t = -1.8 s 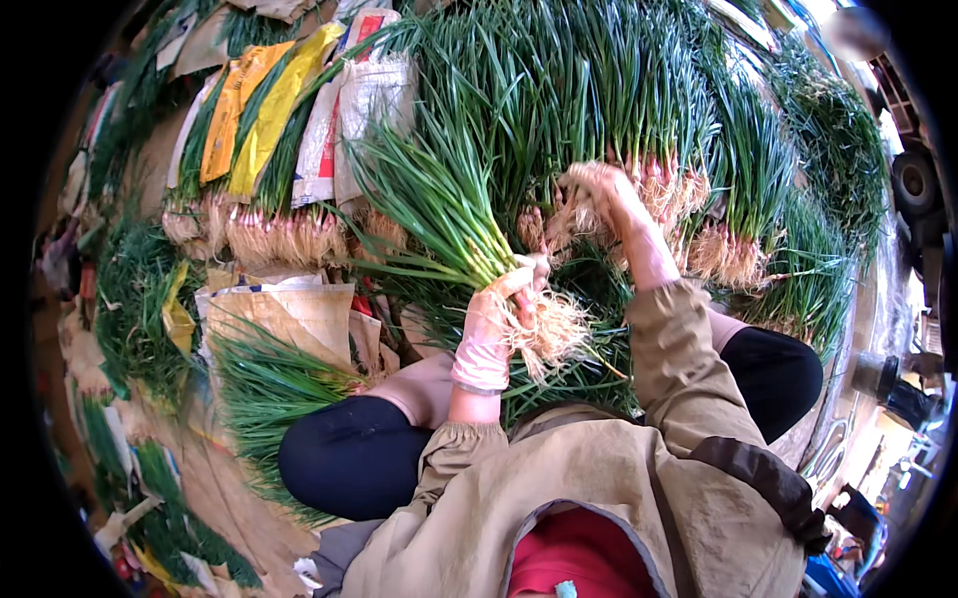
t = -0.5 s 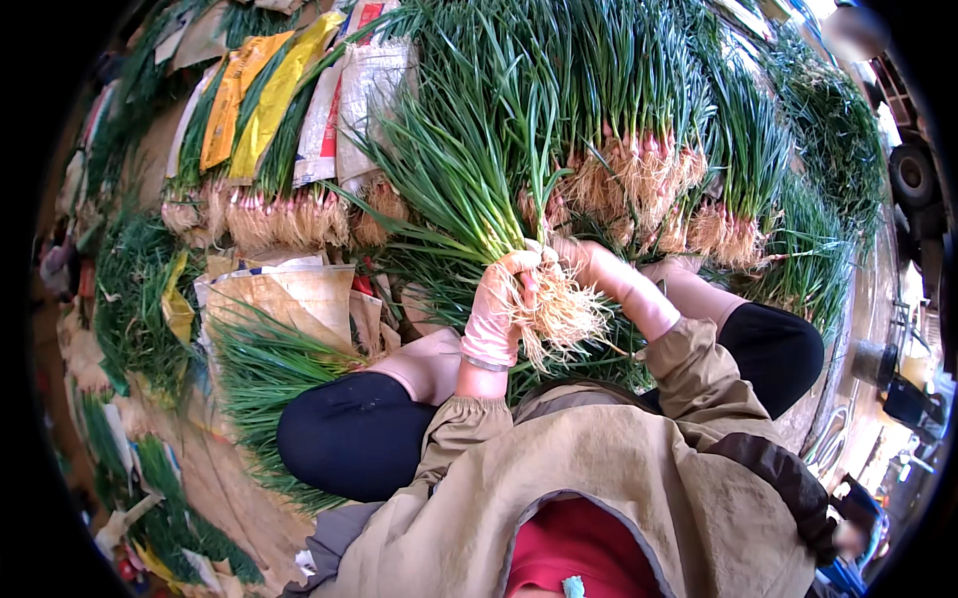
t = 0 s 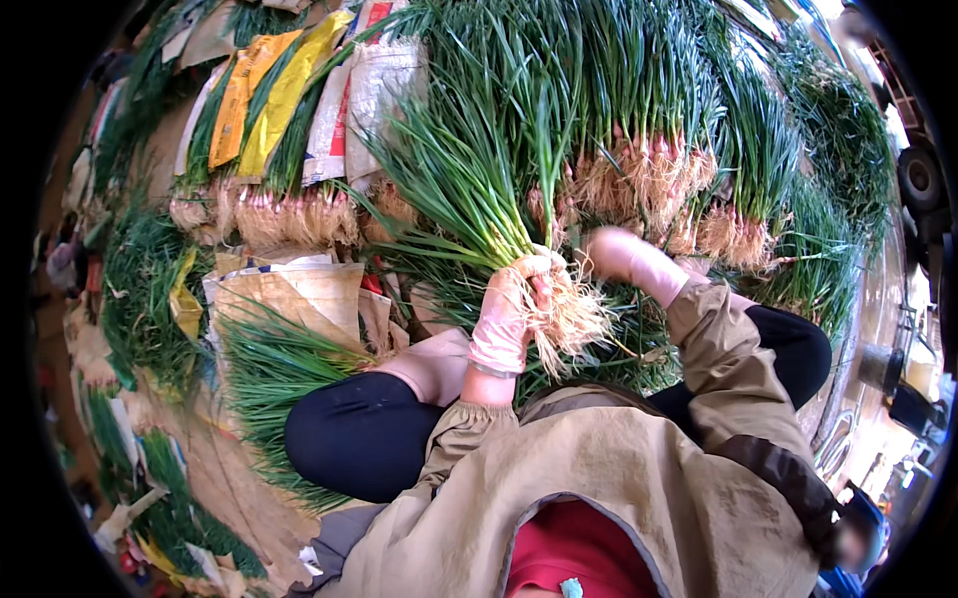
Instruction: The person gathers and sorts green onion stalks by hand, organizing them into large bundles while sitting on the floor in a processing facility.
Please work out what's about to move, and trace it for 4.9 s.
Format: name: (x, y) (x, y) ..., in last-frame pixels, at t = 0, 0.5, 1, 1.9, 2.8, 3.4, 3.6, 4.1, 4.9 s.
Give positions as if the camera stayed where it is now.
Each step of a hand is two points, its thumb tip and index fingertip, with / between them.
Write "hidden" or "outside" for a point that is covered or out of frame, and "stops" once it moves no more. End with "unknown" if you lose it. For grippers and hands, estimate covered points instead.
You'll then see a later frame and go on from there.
left hand: (542, 266)/(550, 260) (543, 263)/(547, 265) (539, 255)/(540, 256) (548, 254)/(557, 245) (551, 247)/(563, 244) (551, 259)/(553, 253) (537, 254)/(543, 255) (536, 254)/(544, 255) (512, 250)/(517, 261)
right hand: (580, 245)/(583, 249) (535, 209)/(535, 220) (536, 199)/(529, 213) (589, 211)/(588, 210) (560, 208)/(539, 204) (549, 207)/(547, 210) (569, 182)/(563, 190) (544, 198)/(544, 215) (513, 187)/(508, 216)

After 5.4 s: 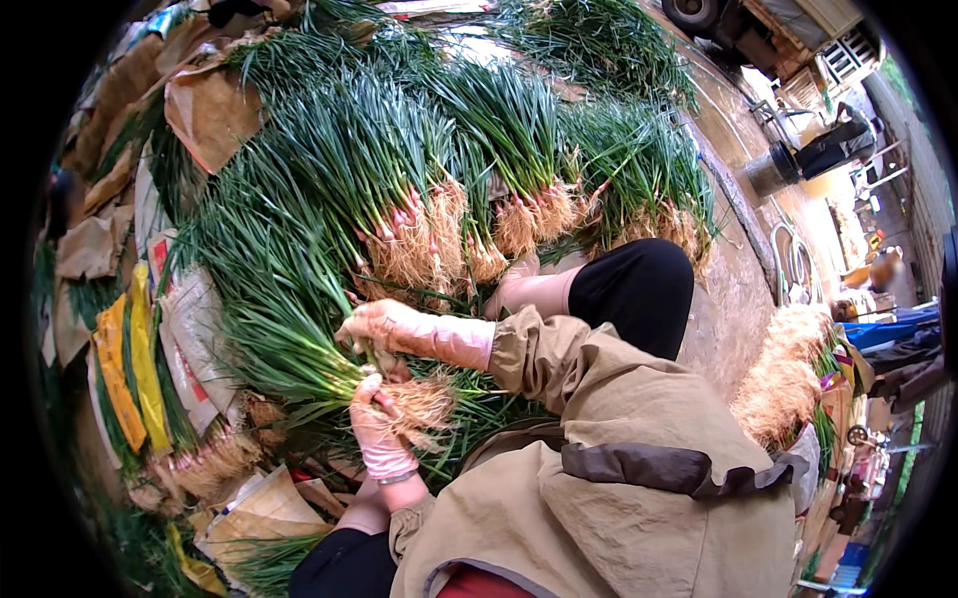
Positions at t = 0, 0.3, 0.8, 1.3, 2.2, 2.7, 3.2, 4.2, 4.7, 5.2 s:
bunch of green onions: (317, 374) (317, 376) (329, 360) (327, 342) (337, 350) (343, 348) (312, 368) (316, 370) (339, 367) (325, 359)
left hand: (373, 382)/(372, 371) (367, 381)/(366, 368) (374, 374)/(375, 368) (369, 367)/(372, 366) (387, 373)/(385, 372) (388, 370)/(386, 369) (354, 384)/(351, 381) (376, 365)/(382, 360) (397, 372)/(405, 373) (371, 377)/(381, 362)
right hand: (348, 313)/(345, 330) (535, 154)/(525, 152) (628, 195)/(630, 202) (635, 187)/(628, 197) (563, 185)/(554, 181) (630, 210)/(633, 208) (631, 205)/(632, 205) (361, 331)/(354, 340) (363, 321)/(372, 319) (371, 340)/(388, 358)

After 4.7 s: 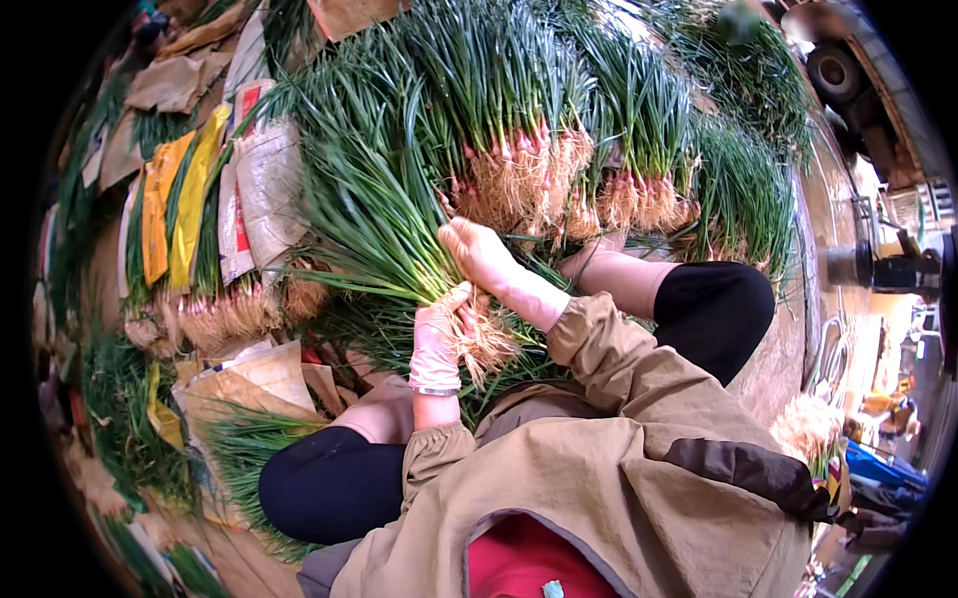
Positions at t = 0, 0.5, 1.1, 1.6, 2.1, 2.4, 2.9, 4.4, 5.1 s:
bunch of green onions: (412, 262) (405, 247) (389, 250) (404, 253) (411, 257) (402, 258) (403, 248) (400, 259) (404, 255)
left hand: (469, 289)/(475, 293) (447, 282)/(461, 271) (453, 278)/(455, 261) (463, 270)/(470, 267) (477, 283)/(477, 277) (454, 287)/(465, 270) (458, 278)/(464, 266) (439, 283)/(448, 271) (458, 286)/(466, 279)
right hand: (451, 227)/(459, 229) (458, 247)/(463, 272) (469, 161)/(494, 161) (456, 232)/(450, 236) (453, 209)/(453, 213) (474, 208)/(466, 213) (601, 160)/(588, 155) (481, 255)/(472, 263) (449, 235)/(458, 231)

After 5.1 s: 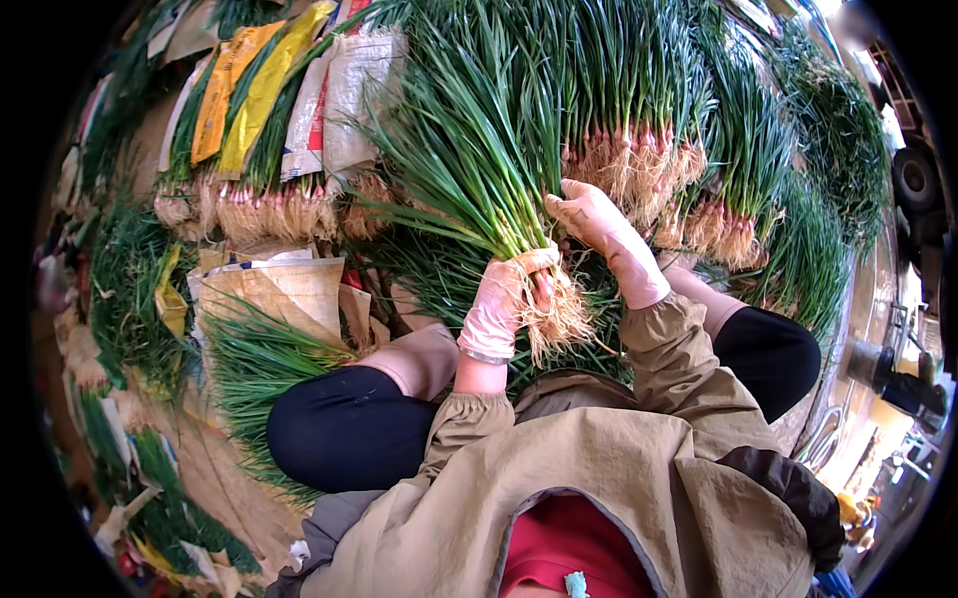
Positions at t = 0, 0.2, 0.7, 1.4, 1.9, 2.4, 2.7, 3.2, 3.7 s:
bunch of green onions: (497, 206) (496, 207) (499, 209) (498, 216) (494, 209) (487, 203) (476, 206) stops
left hand: (545, 256)/(554, 250) (542, 257)/(558, 253) (541, 244)/(557, 257) (539, 258)/(556, 265) (544, 260)/(559, 251) (544, 253)/(553, 237) (542, 244)/(545, 237) (542, 247)/(555, 247) (520, 259)/(536, 231)
right hand: (545, 200)/(551, 198) (553, 184)/(544, 190) (549, 175)/(550, 176) (551, 233)/(553, 246) (538, 177)/(525, 193) (589, 121)/(614, 125) (559, 183)/(557, 198) (568, 182)/(559, 211) (549, 253)/(548, 252)

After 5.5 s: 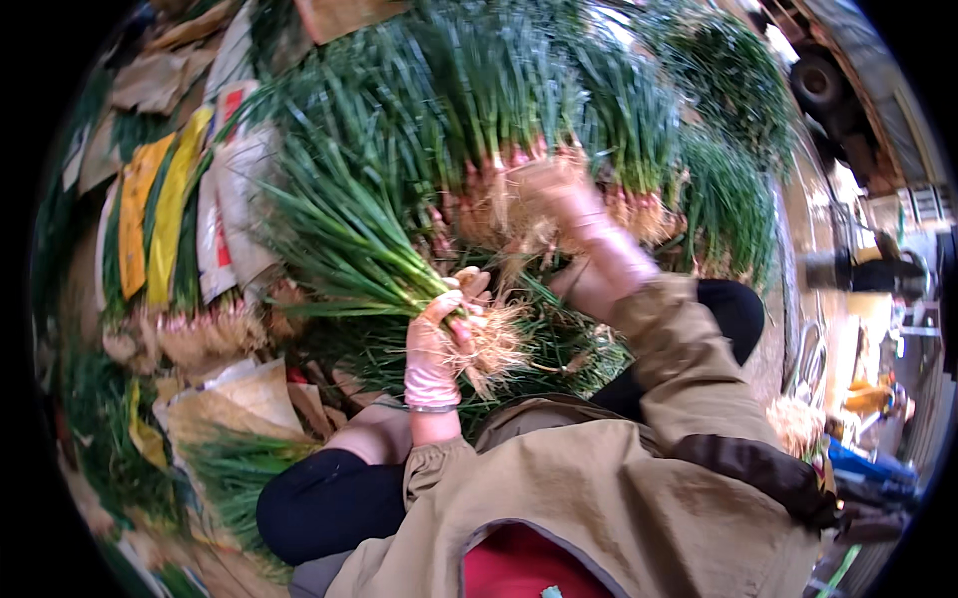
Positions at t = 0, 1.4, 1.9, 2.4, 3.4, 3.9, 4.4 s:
bunch of green onions: (398, 272) (382, 278) (377, 282) (384, 276) (399, 280) (389, 287) (385, 284)
left hand: (444, 301)/(448, 288) (451, 296)/(460, 291) (452, 297)/(453, 287) (447, 297)/(452, 276) (443, 304)/(460, 300) (459, 303)/(463, 308) (446, 303)/(443, 281)
right hand: (515, 203)/(509, 193) (458, 238)/(458, 240) (661, 168)/(655, 162) (474, 134)/(500, 140) (476, 272)/(478, 275) (428, 255)/(443, 251) (468, 261)/(466, 265)

